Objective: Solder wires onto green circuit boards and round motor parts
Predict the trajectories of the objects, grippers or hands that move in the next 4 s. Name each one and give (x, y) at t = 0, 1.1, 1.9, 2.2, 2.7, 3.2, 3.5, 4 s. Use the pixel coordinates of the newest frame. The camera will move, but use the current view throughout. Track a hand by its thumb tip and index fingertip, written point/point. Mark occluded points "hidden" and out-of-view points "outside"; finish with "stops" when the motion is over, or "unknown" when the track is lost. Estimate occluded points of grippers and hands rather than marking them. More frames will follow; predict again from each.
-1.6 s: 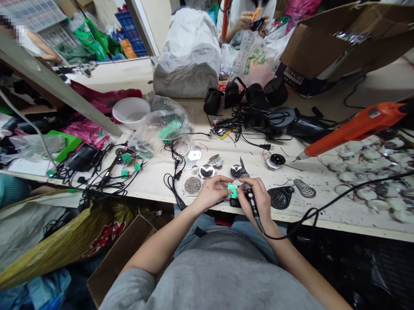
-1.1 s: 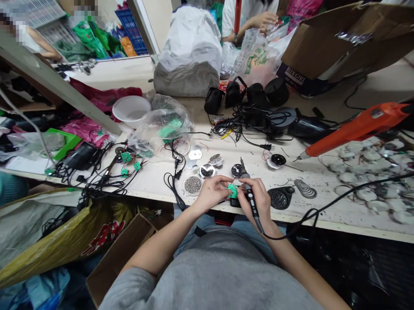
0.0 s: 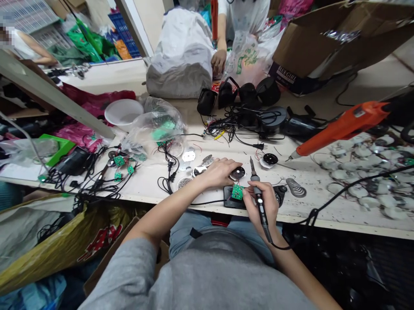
soldering iron: (259, 201) (270, 202) (265, 195) (267, 196) (265, 198) (263, 199) (263, 198) (262, 195)
green circuit board with power cord: (237, 192) hidden hidden (223, 214) (218, 212) (217, 211) (217, 209) (217, 207)
round black and white motor part: (237, 172) (238, 180) stops
left hand: (232, 182)/(242, 166) (234, 193)/(243, 176) (231, 193)/(228, 189) (240, 192)/(228, 191) (235, 197)/(224, 191) (230, 195)/(225, 189) stops
right hand: (247, 190)/(248, 183) (254, 193)/(259, 186) (247, 184)/(252, 176) (248, 185)/(254, 177) (246, 189)/(250, 180) stops

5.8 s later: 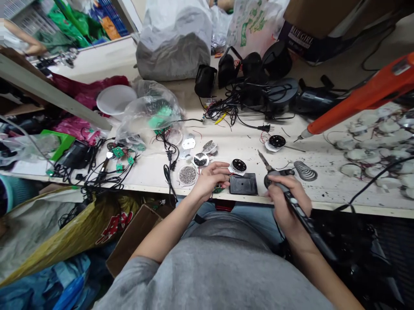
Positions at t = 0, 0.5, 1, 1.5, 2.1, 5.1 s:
soldering iron: (294, 205) (299, 221) (290, 215) (291, 216) (292, 216) hidden
green circuit board with power cord: (218, 189) hidden hidden hidden hidden (215, 177)
right hand: (271, 185)/(267, 179) (268, 199)/(259, 192) (260, 194)/(253, 188) stops

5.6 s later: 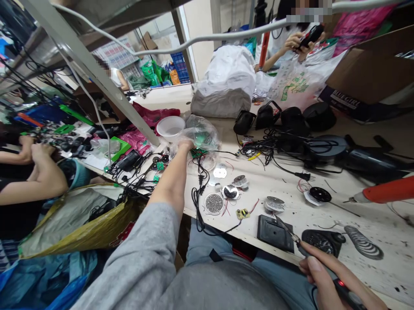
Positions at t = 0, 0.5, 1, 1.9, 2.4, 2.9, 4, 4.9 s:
soldering iron: hidden hidden (319, 280) (337, 272) (323, 258) (293, 213) (288, 207) (304, 228)
round black and white motor part: (274, 205) (274, 205) (274, 205) (274, 205) (274, 205) (276, 201) (266, 194) (280, 210)
green circuit board with short wires: hidden (188, 160) (265, 245) (270, 246) (258, 246) (259, 230) (251, 216) (262, 236)
left hand: (197, 143)/(193, 140) (192, 157)/(187, 157) (272, 247)/(264, 231) (270, 248)/(273, 243) (282, 234)/(276, 235) (279, 215)/(267, 217) (258, 200)/(257, 204) (282, 222)/(265, 220)

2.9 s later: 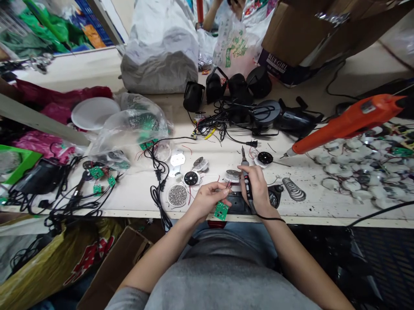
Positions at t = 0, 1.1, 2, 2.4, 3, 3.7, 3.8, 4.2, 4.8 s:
soldering iron: (247, 183) (243, 179) (256, 194) (256, 194) (253, 198) (252, 197) (255, 192) (230, 176) (272, 227)
round black and white motor part: (233, 176) (224, 172) (237, 184) (237, 183) (234, 186) (224, 181) (224, 181) (220, 179) (236, 202)
green circuit board with short wires: (221, 211) (214, 198) (224, 215) hidden hidden hidden hidden hidden (214, 225)
left hand: (235, 191)/(227, 194) (218, 180)/(217, 184) (238, 197)/(226, 198) (230, 202)/(228, 208) (226, 201)/(229, 206) (226, 198)/(227, 204) (225, 197)/(226, 202) (221, 191)/(222, 198) (228, 213)/(229, 218)
right hand: (244, 176)/(236, 168) (234, 170)/(231, 163) (247, 189)/(243, 180) (248, 188)/(242, 180) (245, 191)/(239, 182) (242, 188)/(240, 181) (243, 183)/(240, 175) (227, 172)/(217, 164) (245, 207)/(250, 199)

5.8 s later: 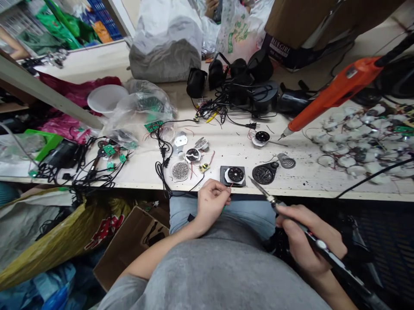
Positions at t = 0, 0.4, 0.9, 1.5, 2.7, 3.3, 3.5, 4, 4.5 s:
soldering iron: (314, 241) (297, 236) (289, 227) (289, 227) (295, 232) (292, 231) (291, 228) stops
right hand: (279, 219)/(271, 209) (264, 210)/(254, 205) (257, 205)/(250, 200) (257, 204)/(249, 200) (263, 208)/(255, 205) (261, 206)/(253, 203) (260, 204)/(253, 202) stops

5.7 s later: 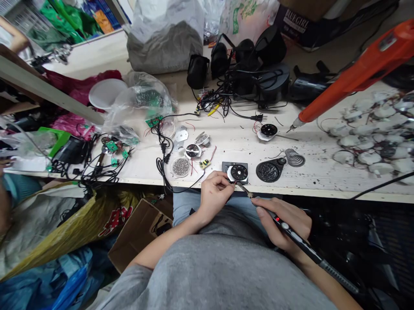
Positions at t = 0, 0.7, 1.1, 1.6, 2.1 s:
soldering iron: (291, 232) (291, 237) (293, 226) (261, 182) (262, 171)
round black and white motor part: (237, 173) (237, 173) (237, 173) (237, 173) (239, 161)
left hand: (232, 185)/(232, 190) (232, 185)/(231, 190) (233, 184)/(232, 190) (231, 184)/(231, 190) (234, 173)/(231, 177)
right hand: (259, 205)/(251, 202) (261, 208)/(253, 205) (265, 199)/(262, 190) (242, 180)/(244, 166) (240, 167)/(244, 152)

